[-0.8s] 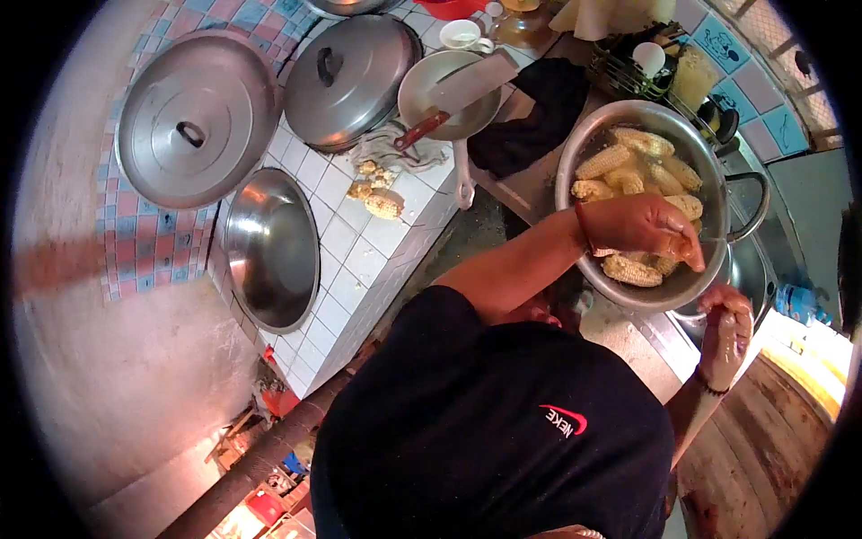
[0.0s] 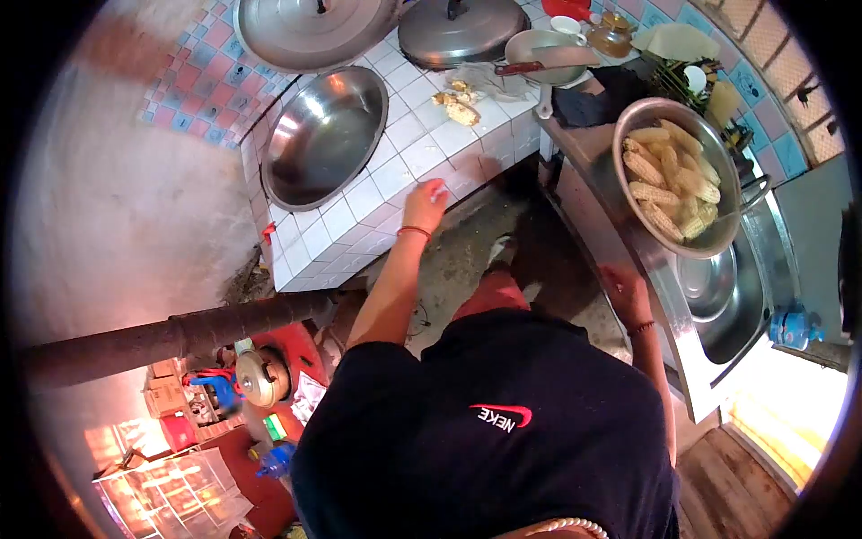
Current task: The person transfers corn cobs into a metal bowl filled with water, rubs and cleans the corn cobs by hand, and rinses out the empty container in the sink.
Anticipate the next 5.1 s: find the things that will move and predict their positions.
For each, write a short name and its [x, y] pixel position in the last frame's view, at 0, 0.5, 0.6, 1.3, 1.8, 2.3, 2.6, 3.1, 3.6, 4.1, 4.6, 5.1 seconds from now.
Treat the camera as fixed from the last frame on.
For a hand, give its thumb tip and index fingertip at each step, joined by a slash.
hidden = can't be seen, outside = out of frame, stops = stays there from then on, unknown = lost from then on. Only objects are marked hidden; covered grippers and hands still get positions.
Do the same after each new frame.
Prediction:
short corn cob piece with corn scraps: [461, 109] [461, 109] [461, 109] [455, 116] [460, 118] [423, 104] [418, 140] [445, 206] [454, 202] [468, 222] [627, 282] [691, 331]
left hand: [446, 193]/[439, 181] [461, 125]/[426, 104] [456, 106]/[429, 89] [446, 110]/[445, 93] [441, 125]/[442, 106] [400, 93]/[417, 83] [401, 121]/[421, 110] [430, 183]/[444, 175] [441, 181]/[446, 166] [470, 200]/[479, 193] [647, 272]/[672, 282] [706, 318]/[723, 328]
right hand: [608, 279]/[604, 266] [494, 127]/[490, 114] [486, 107]/[482, 97] [463, 97]/[461, 81] [468, 116]/[464, 98] [425, 102]/[433, 93] [458, 128]/[469, 90] [419, 141]/[412, 128] [436, 173]/[435, 166] [478, 192]/[481, 187] [651, 294]/[663, 286] [722, 349]/[736, 338]

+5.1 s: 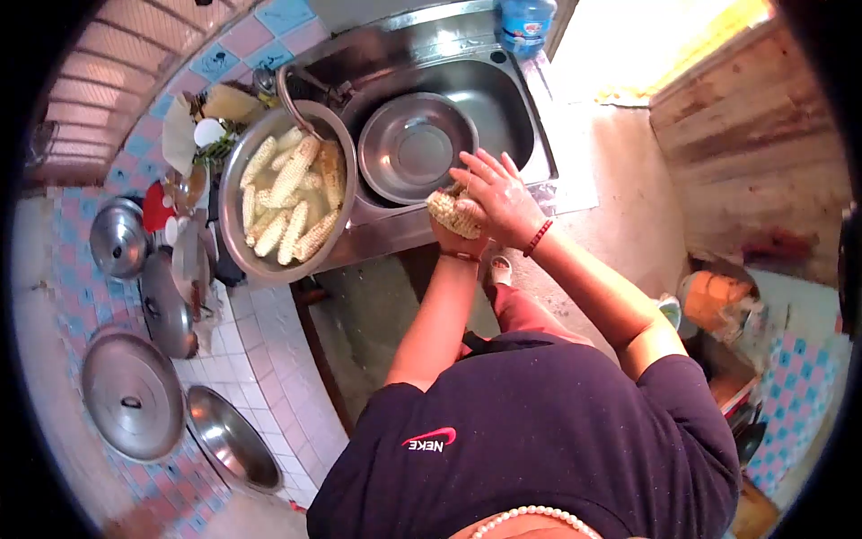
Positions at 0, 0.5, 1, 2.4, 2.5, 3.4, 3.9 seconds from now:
short corn cob piece with corn scraps: [455, 212] [469, 194] [421, 230] [393, 232] [395, 227] [399, 202] [400, 207]
empty round steel basin: [418, 148] [418, 148] [415, 138] [454, 107] stops
small clump of loose corn kernels: hidden hidden hidden [400, 185] [400, 186] [437, 146] hidden
left hand: [439, 194]/[458, 170] [450, 177]/[467, 159] [398, 215]/[414, 193] [378, 214]/[400, 199] [382, 211]/[403, 196] [385, 188]/[406, 172] [385, 193]/[407, 175]
right hand: [463, 203]/[458, 171] [479, 157]/[473, 135] [462, 141]/[469, 144] [407, 177]/[398, 174] [388, 176]/[380, 169] [432, 134]/[428, 138] [438, 153]/[440, 147]

